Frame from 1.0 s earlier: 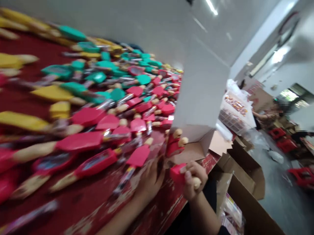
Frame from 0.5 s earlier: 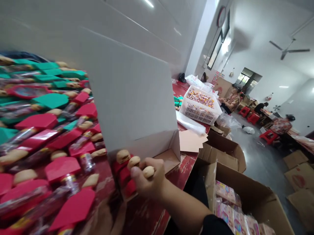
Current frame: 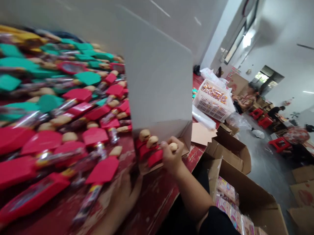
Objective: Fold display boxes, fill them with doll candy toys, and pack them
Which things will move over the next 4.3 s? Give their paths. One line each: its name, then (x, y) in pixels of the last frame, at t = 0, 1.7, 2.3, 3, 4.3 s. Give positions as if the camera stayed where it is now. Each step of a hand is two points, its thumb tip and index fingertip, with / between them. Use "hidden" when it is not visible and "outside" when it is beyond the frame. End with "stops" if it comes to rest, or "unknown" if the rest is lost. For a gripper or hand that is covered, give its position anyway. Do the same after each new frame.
red doll candy toy: (158, 157) (129, 185) (145, 165) (148, 155) (150, 157)
right hand: (161, 142)/(166, 151) (112, 185)/(124, 191) (147, 150)/(154, 158) (149, 143)/(160, 131) unknown

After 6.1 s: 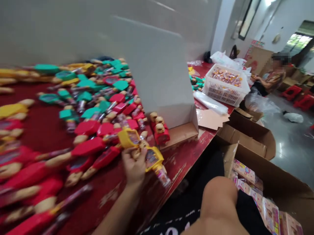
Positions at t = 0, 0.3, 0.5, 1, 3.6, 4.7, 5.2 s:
yellow doll candy toy: (142, 148) (138, 154) (133, 157) (144, 167) (163, 184) (172, 129) (178, 135)
yellow doll candy toy: (153, 159) (150, 163) (147, 164) hidden (145, 166) (142, 164) (142, 164)
yellow doll candy toy: (129, 138) (123, 146) (114, 151) (126, 156) (137, 144) stops
left hand: (144, 149)/(133, 152) (143, 154)/(132, 156) (140, 155)/(128, 158) (151, 169)/(136, 169) (148, 155)/(144, 154) stops

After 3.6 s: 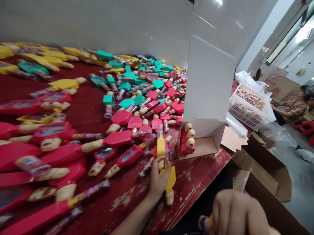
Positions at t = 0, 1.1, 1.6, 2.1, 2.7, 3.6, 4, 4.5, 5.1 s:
yellow doll candy toy: (212, 223) (201, 143) (199, 149) (201, 148) (198, 186) (173, 185) (189, 222) (200, 225) (191, 225)
yellow doll candy toy: (161, 147) (161, 146) (161, 148) (161, 147) (168, 144) stops
left hand: (169, 163)/(164, 159) (169, 163)/(165, 158) (170, 163)/(165, 158) (170, 163)/(166, 158) (189, 196)/(183, 175) (176, 189)/(176, 176) (195, 234)/(194, 214) (194, 224)/(193, 223) outside
right hand: outside (205, 138)/(205, 143) (202, 134)/(202, 138) (204, 135)/(204, 138) (199, 162)/(197, 173) (192, 181)/(193, 173) (204, 226)/(201, 208) outside/(212, 232) outside/(204, 216)

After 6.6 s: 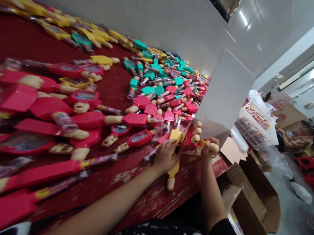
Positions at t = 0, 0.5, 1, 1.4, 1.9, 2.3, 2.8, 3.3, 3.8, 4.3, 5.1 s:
yellow doll candy toy: (205, 144) (205, 146) (203, 153) (209, 150) (207, 137) (204, 139) (199, 139) stops
yellow doll candy toy: (173, 167) (173, 167) (173, 167) (173, 167) (173, 167) (173, 167) (173, 167) (173, 167) (175, 169) (201, 178) (207, 164)
right hand: (209, 140)/(210, 144) (207, 142)/(207, 146) (208, 153)/(208, 155) (217, 148)/(217, 150) (212, 131)/(212, 136) (206, 131)/(209, 131) (212, 118)/(212, 119) (190, 159)/(190, 156) (171, 188)/(166, 183) (220, 181)/(220, 172) (217, 149)/(214, 153)

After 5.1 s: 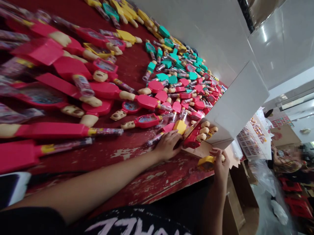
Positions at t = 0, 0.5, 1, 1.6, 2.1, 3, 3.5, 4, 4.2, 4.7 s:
yellow doll candy toy: (207, 162) (208, 154) (208, 148) (208, 153) (211, 155) (204, 156) (209, 147) (210, 145) (210, 143) (211, 147)
right hand: (219, 150)/(213, 153) (230, 149)/(226, 153) (219, 145)/(216, 147) (219, 150)/(217, 153) (223, 153)/(220, 155) (211, 153)/(209, 157) (220, 142)/(217, 147) (213, 136)/(212, 139) (211, 142)/(218, 140) (179, 157)/(176, 156)

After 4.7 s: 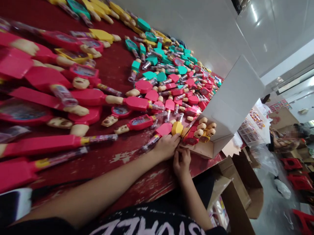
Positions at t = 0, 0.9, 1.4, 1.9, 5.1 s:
yellow doll candy toy: (177, 129) (176, 157) (197, 171) (206, 168) (198, 168)
left hand: (177, 145)/(179, 142) (198, 173)/(196, 175) (193, 184)/(197, 169) (195, 175)/(197, 172) (183, 155)/(188, 154)
right hand: (178, 152)/(176, 152) (176, 171)/(181, 155) (205, 170)/(205, 163) (219, 163)/(215, 165) (199, 183)/(199, 181)

